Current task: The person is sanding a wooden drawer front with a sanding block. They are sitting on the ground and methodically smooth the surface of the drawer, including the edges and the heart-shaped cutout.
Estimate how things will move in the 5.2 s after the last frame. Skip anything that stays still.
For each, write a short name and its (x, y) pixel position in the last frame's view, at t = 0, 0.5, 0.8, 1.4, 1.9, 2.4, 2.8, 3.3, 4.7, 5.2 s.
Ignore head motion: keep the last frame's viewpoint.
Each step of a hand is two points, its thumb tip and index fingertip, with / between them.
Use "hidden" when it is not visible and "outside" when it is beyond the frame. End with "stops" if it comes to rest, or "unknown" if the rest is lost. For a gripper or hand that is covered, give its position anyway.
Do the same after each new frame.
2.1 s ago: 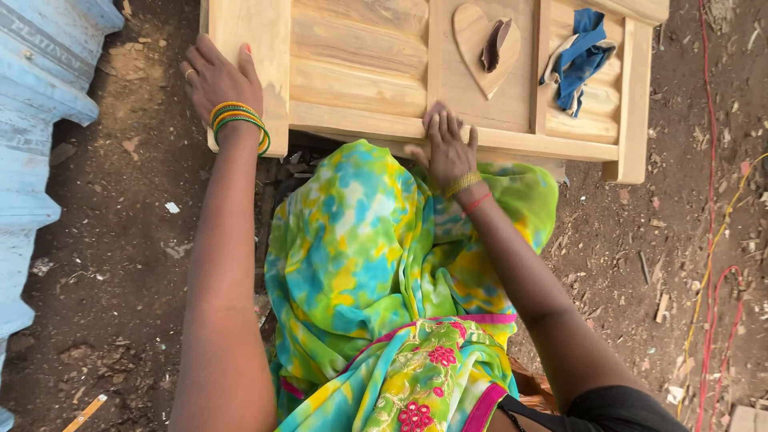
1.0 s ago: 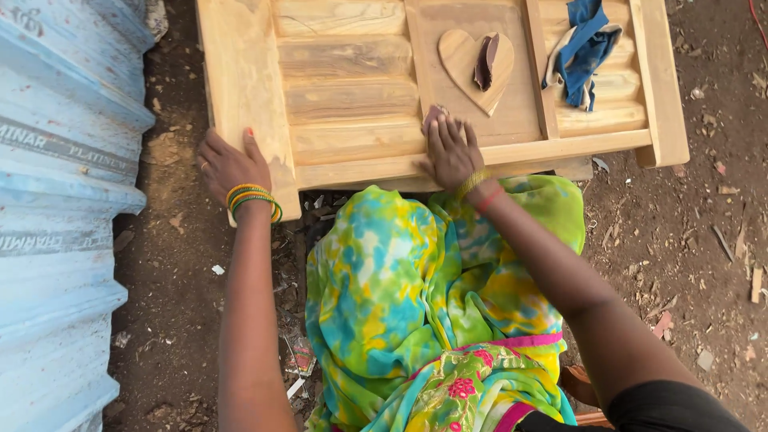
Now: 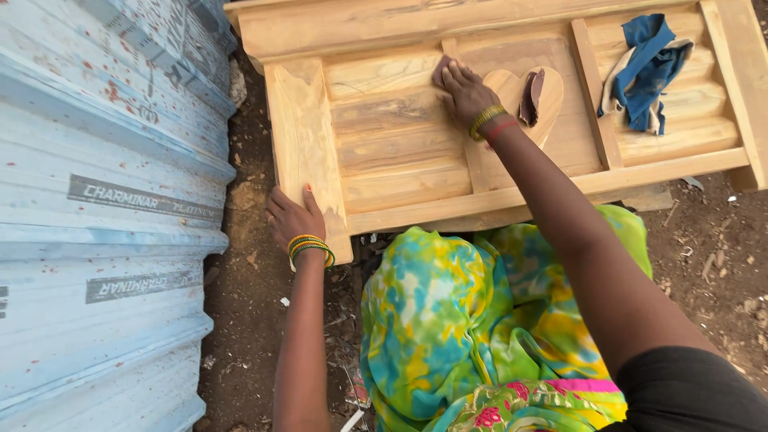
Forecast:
small folded maroon sandpaper with beige backing: (443, 72) (445, 50) (452, 71) (469, 169) (499, 144) (465, 180) (467, 166) (464, 160) (470, 166) (465, 160)
right hand: (441, 94)/(448, 68) (431, 79)/(445, 43) (442, 97)/(452, 63) (471, 189)/(476, 169) (516, 125)/(515, 116) (494, 150)/(489, 132) (484, 180)/(486, 170) (476, 164)/(488, 149) (486, 181)/(478, 154) (476, 162)/(476, 157)

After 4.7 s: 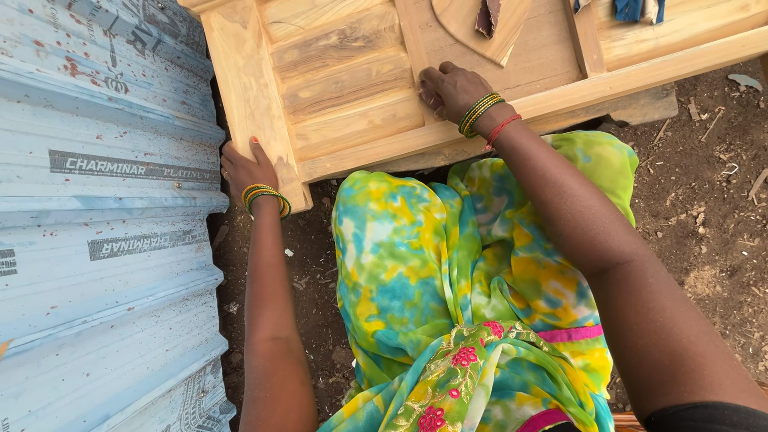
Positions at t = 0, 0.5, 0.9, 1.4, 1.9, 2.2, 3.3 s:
small folded maroon sandpaper with beige backing: (426, 96) (420, 90) (434, 59) (427, 87) (435, 99) (433, 65) (432, 55)
right hand: (440, 110)/(426, 80) (425, 90)/(426, 85) (436, 55)/(444, 56) (443, 104)/(426, 110) (444, 123)/(433, 118) (432, 89)/(422, 85) (431, 76)/(422, 74)

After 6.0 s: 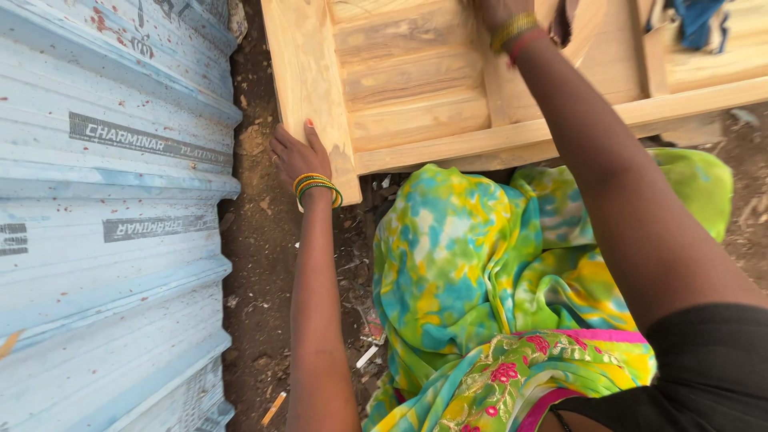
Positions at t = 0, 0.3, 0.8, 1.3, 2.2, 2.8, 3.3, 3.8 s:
small folded maroon sandpaper with beige backing: hidden (490, 66) (436, 103) (375, 135) (376, 143) hidden hidden hidden
left hand: (307, 122)/(283, 129) (304, 124)/(282, 129) (304, 137)/(277, 135) (305, 141)/(279, 139) (307, 143)/(278, 141) (306, 142)/(280, 141) (308, 138)/(279, 138) (307, 132)/(280, 132)

